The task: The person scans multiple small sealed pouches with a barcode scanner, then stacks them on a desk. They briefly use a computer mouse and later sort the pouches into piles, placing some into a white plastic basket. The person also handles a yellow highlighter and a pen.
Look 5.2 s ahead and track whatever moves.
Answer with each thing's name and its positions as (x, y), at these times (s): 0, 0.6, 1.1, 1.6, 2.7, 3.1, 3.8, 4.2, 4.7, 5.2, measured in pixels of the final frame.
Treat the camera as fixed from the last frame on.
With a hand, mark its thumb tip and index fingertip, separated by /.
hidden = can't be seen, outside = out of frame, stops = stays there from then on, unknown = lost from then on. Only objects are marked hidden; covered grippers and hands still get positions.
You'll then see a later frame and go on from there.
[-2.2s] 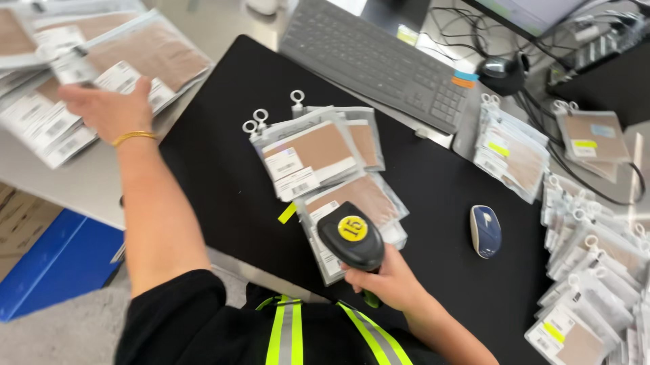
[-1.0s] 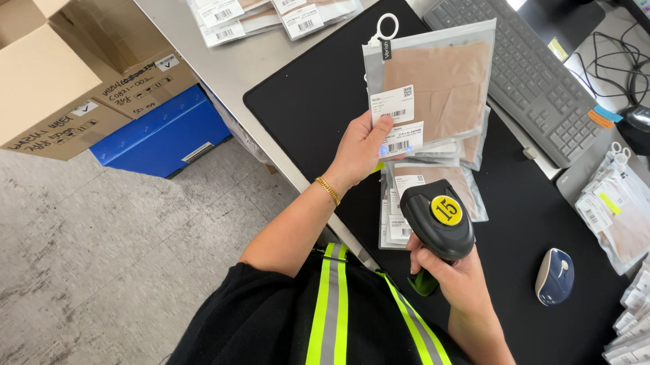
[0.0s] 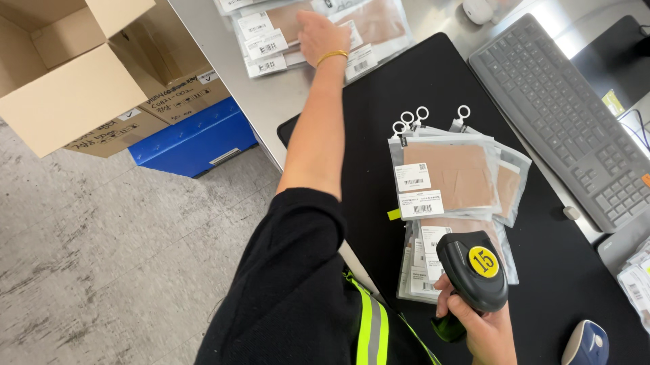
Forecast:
black barcode scanner with yellow 15 sticker: (473, 271) (451, 275) (469, 297) (480, 283) (430, 284) (451, 305) (450, 286) (439, 275) (430, 289) (439, 312)
clear zip pouch with tan fabric: (371, 28) (445, 130) (476, 158) (461, 205) (461, 205) (461, 205) hidden hidden hidden hidden
clear zip pouch with tan fabric: (274, 28) (274, 28) (274, 28) (274, 28) (412, 145) (461, 174) (467, 214) stops
clear zip pouch with tan fabric: (282, 61) (282, 61) (282, 61) (282, 61) (282, 61) (282, 61) (282, 61) (296, 28) (307, 72) (451, 161)
left hand: (351, 15)/(307, 5) (398, 123)/(397, 120) (429, 148)/(429, 145) (352, 85)/(327, 80) (372, 156)/(381, 139) (414, 180)/(425, 166) (314, 48)/(259, 36) (284, 34)/(235, 37) (286, 105)/(283, 71) (391, 189)/(399, 165)
right hand: (450, 296)/(449, 270) (431, 309)/(429, 290) (443, 330)/(444, 314) (457, 307)/(456, 274) (412, 320)/(410, 298) (427, 340)/(429, 321) (428, 316)/(431, 302) (417, 308)/(419, 295) (409, 328)/(413, 308) (417, 356)/(419, 331)

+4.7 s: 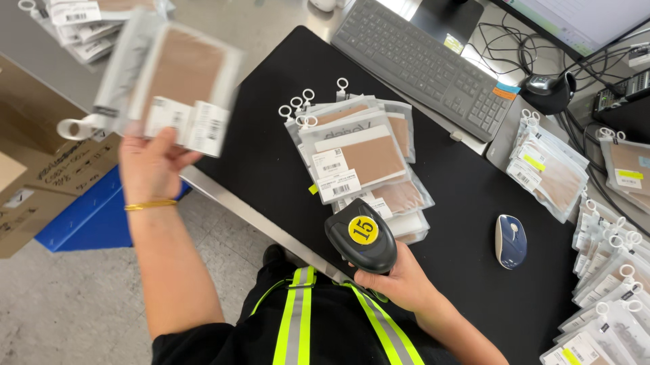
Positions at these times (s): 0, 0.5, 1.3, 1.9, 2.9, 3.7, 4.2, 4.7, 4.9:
black barcode scanner with yellow 15 sticker: (361, 237) (373, 253) (385, 248) (401, 251) (376, 201) (324, 210) (330, 223) (337, 206) (356, 202)
clear zip pouch with tan fabric: (171, 86) (321, 118) (351, 127) (372, 132) (357, 156) stops
clear zip pouch with tan fabric: (102, 8) hidden hidden hidden outside (223, 87) (249, 114) (223, 132) (207, 137)
left hand: (172, 126)/(158, 96) (292, 164)/(292, 142) (319, 169)/(319, 153) (336, 170)/(336, 162) outside (208, 118)/(212, 109) (235, 137)/(238, 123) (224, 147)/(195, 140) (154, 93)/(113, 90)
right hand: (354, 278)/(354, 261) (367, 297)/(365, 277) (379, 287)/(376, 275) (391, 285)/(386, 270) (359, 225)/(353, 202) (323, 248)/(317, 233) (326, 262)/(323, 246) (336, 239)/(328, 221) (349, 231)/(341, 207)

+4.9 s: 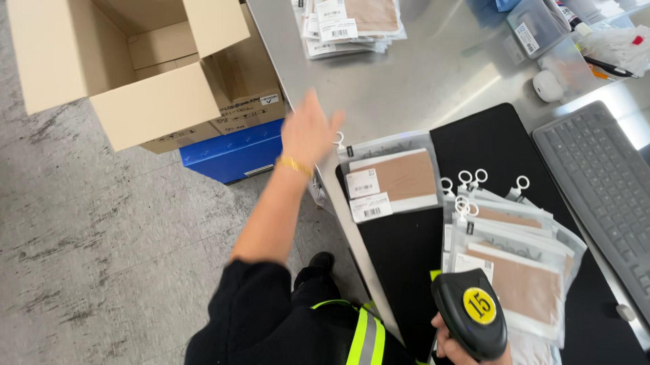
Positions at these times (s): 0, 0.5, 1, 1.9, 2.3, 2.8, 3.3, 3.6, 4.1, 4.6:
black barcode scanner with yellow 15 sticker: (469, 312) (476, 310) (443, 290) (440, 364) (442, 361) (452, 340) (409, 247) (404, 237) (370, 190) (386, 235)
clear zip pouch with tan fabric: (357, 16) (361, 17) (387, 98) (423, 216) (416, 208) (409, 160) (418, 180) stops
clear zip pouch with tan fabric: hidden hidden (348, 16) (348, 16) (348, 16) (348, 16) (358, 11) (361, 7) (379, 53) (396, 109)
left hand: (348, 110)/(317, 92) outside (344, 101)/(343, 88) (378, 221)/(363, 228) (367, 214)/(358, 222) (384, 150)/(360, 139) (358, 11)/outside outside (352, 62)/(356, 53) (366, 112)/(370, 103)
right hand: (445, 336)/(448, 304) (439, 324)/(447, 301) (421, 325)/(420, 304) outside outside outside/(431, 348) (384, 270)/(392, 249) (374, 257)/(382, 244) (350, 222)/(353, 207) (363, 273)/(375, 244)

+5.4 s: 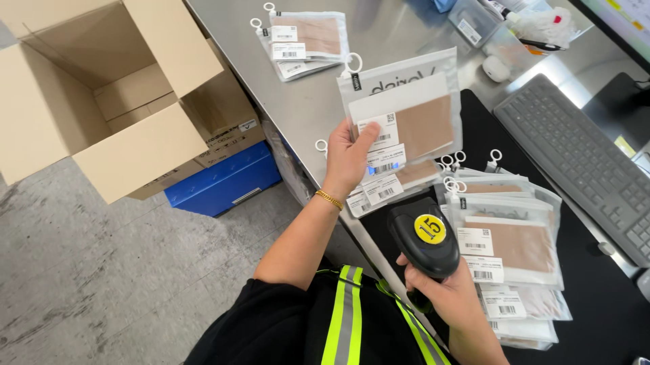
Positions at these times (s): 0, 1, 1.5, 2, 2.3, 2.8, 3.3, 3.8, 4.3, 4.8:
black barcode scanner with yellow 15 sticker: (424, 238) (411, 221) (384, 200) (417, 223) (419, 227) (423, 230) (432, 234) (280, 186) (132, 124) outside
clear zip pouch with tan fabric: (403, 114) (402, 167) (402, 167) (402, 167) (402, 167) (402, 167) hidden hidden hidden hidden
clear zip pouch with wrinkled tan fabric: (308, 38) (315, 41) (330, 36) (417, 91) (418, 95) (415, 105) (404, 158) hidden hidden hidden
left hand: (374, 126)/(378, 119) (317, 35)/(277, 25) (321, 37)/(308, 14) (389, 96)/(383, 78) (391, 101)/(384, 84) (392, 107)/(386, 91) (395, 156)/(365, 132) (84, 229)/(67, 212) outside outside
right hand: (409, 272)/(409, 256) (392, 251)/(390, 239) (368, 233)/(374, 207) (401, 254)/(402, 237) (403, 259)/(405, 242) (405, 263)/(407, 248) (413, 259)/(410, 245) (261, 211)/(253, 205) (126, 144)/(133, 143) outside

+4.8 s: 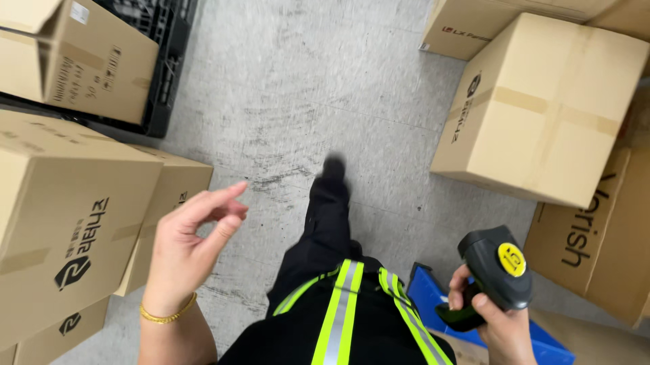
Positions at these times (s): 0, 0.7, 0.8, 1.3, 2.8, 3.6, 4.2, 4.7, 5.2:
black barcode scanner with yellow 15 sticker: (497, 269) outside outside outside outside (343, 271) outside outside outside
left hand: (242, 212)/(245, 181) outside outside outside outside outside outside outside outside
right hand: (475, 300)/(466, 275) outside outside outside outside unknown

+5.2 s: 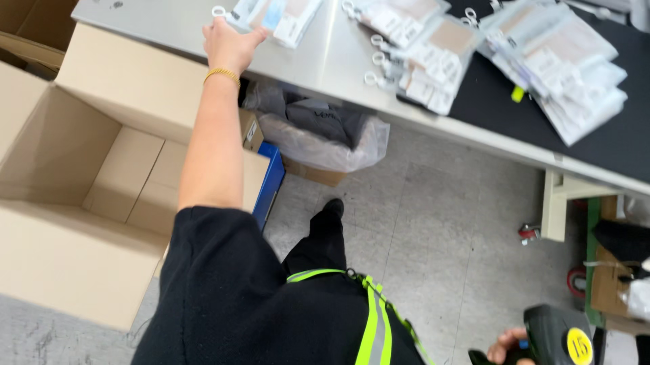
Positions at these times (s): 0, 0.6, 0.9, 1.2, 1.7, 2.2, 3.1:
black barcode scanner with yellow 15 sticker: (559, 340) (481, 123) (408, 89) (407, 99) (466, 89) (304, 26) (303, 12)
clear zip pouch with tan fabric and blue sticker: (279, 14) (290, 7) outside outside outside stops
left hand: (276, 23)/(225, 5) (282, 1)/outside outside (318, 0)/outside (397, 36)/outside (315, 56)/(295, 36) (306, 43)/(255, 27)
right hand: (513, 349)/(502, 318) (473, 157)/(460, 139) (416, 128)/(408, 113) (418, 132)/(410, 117) (459, 114)/(450, 106) (497, 67)/(524, 21) outside

